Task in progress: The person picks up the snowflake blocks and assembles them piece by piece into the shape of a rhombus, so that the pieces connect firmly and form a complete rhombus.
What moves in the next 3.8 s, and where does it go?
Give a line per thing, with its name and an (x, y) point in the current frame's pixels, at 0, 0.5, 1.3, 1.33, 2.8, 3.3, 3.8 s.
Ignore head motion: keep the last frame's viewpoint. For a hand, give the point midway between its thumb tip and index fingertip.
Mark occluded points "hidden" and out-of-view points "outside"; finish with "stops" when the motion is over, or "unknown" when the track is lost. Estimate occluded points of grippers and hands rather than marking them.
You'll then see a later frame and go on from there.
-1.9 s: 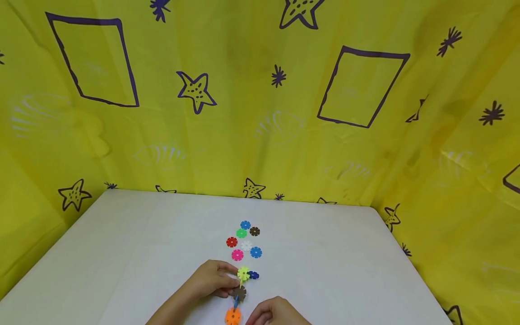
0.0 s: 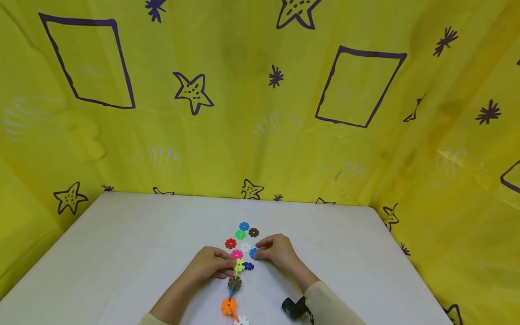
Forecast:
chain of assembled snowflake blocks: (235, 283) (234, 284) (234, 285) (234, 285) (233, 288) (228, 289) (218, 289)
blue snowflake block: (254, 254) (258, 254) (260, 269) (259, 270) (254, 274) (250, 275) (241, 275)
left hand: (239, 264) (240, 265) (240, 266) (240, 266) (240, 270) (236, 270) (227, 270)
right hand: (258, 253) (263, 254) (263, 267) (262, 267) (257, 269) (252, 270) (243, 270)

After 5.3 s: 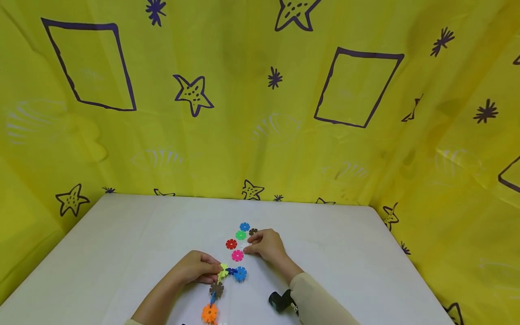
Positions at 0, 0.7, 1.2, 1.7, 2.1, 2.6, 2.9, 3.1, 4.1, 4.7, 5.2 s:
white snowflake block: (245, 247) (248, 249) (255, 267) (254, 271) stops
right hand: (249, 248) (255, 249) (259, 266) (259, 272) (257, 274) (256, 274) (256, 274) (256, 274) (252, 274) (254, 273) (258, 269)

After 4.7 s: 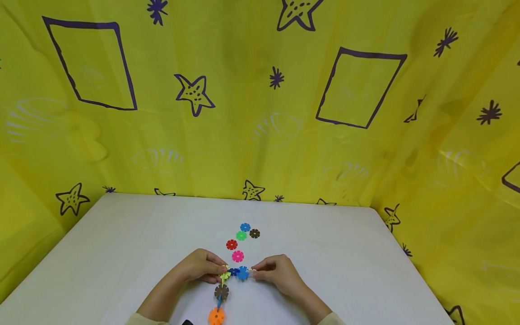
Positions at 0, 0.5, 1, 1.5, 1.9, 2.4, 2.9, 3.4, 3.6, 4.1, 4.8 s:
brown snowflake block: (255, 234) (255, 234) (255, 234) (255, 234) (254, 233) (254, 233) (257, 233) (259, 237) (261, 242) (265, 256) (264, 271)
right hand: (255, 274) (258, 270) (267, 243) (261, 232) (259, 233) (258, 234) (262, 234) (264, 235) (265, 239) (269, 253) (268, 268)

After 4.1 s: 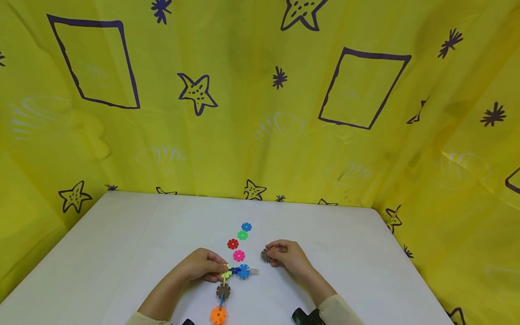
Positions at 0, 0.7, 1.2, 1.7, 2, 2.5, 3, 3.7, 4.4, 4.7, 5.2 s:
chain of assembled snowflake blocks: (223, 292) (223, 291) (223, 291) (224, 290) (224, 291) (224, 291) (223, 290) (217, 309) (210, 305) (207, 312) (206, 313)
blue snowflake block: (244, 271) (244, 270) (243, 271) (244, 271) (244, 271) (244, 270) (240, 268) (222, 283) (222, 285) (217, 291) (217, 291)
white snowflake block: (253, 271) (254, 271) (254, 271) (254, 271) (253, 271) (254, 270) (250, 266) (231, 274) (228, 276) (223, 281) (223, 281)
brown snowflake block: (266, 255) (266, 270) (264, 271) (263, 271) (261, 271) (261, 272) (258, 265) (236, 268) (234, 268) (228, 272) (229, 274)
left hand: (232, 271) (232, 270) (232, 270) (233, 270) (232, 270) (232, 271) (228, 270) (213, 291) (227, 280) (223, 286) (229, 270)
right hand: (270, 252) (269, 267) (267, 268) (265, 269) (264, 269) (263, 269) (265, 265) (269, 264) (263, 260) (249, 252) (241, 256)

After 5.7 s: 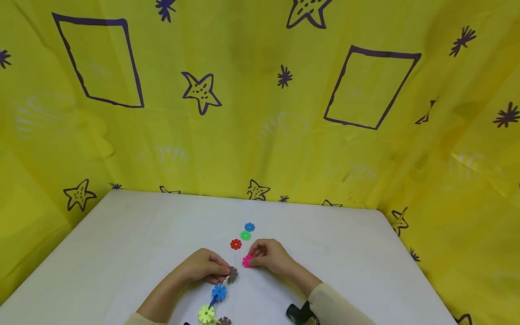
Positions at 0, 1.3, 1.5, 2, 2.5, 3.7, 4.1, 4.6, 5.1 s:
pink snowflake block: (248, 261) (251, 276) (250, 276) stops
right hand: (251, 261) (253, 279) (253, 279) (251, 278) (250, 279) (262, 236) (254, 226) (253, 228) (255, 231)

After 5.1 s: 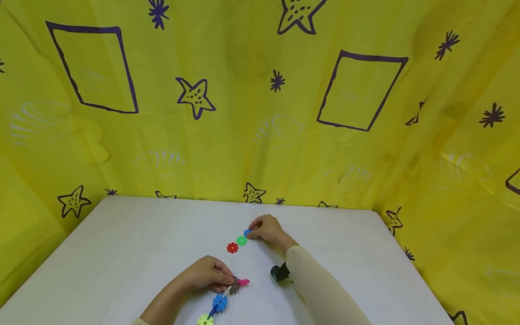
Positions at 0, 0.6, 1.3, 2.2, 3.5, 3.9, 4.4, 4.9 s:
blue snowflake block: (248, 234) (257, 240) (260, 267) (254, 283) (251, 284) (248, 283) stops
right hand: (252, 234) (260, 237) (264, 264) (257, 280) (254, 280) (255, 278) (253, 242) (246, 239)

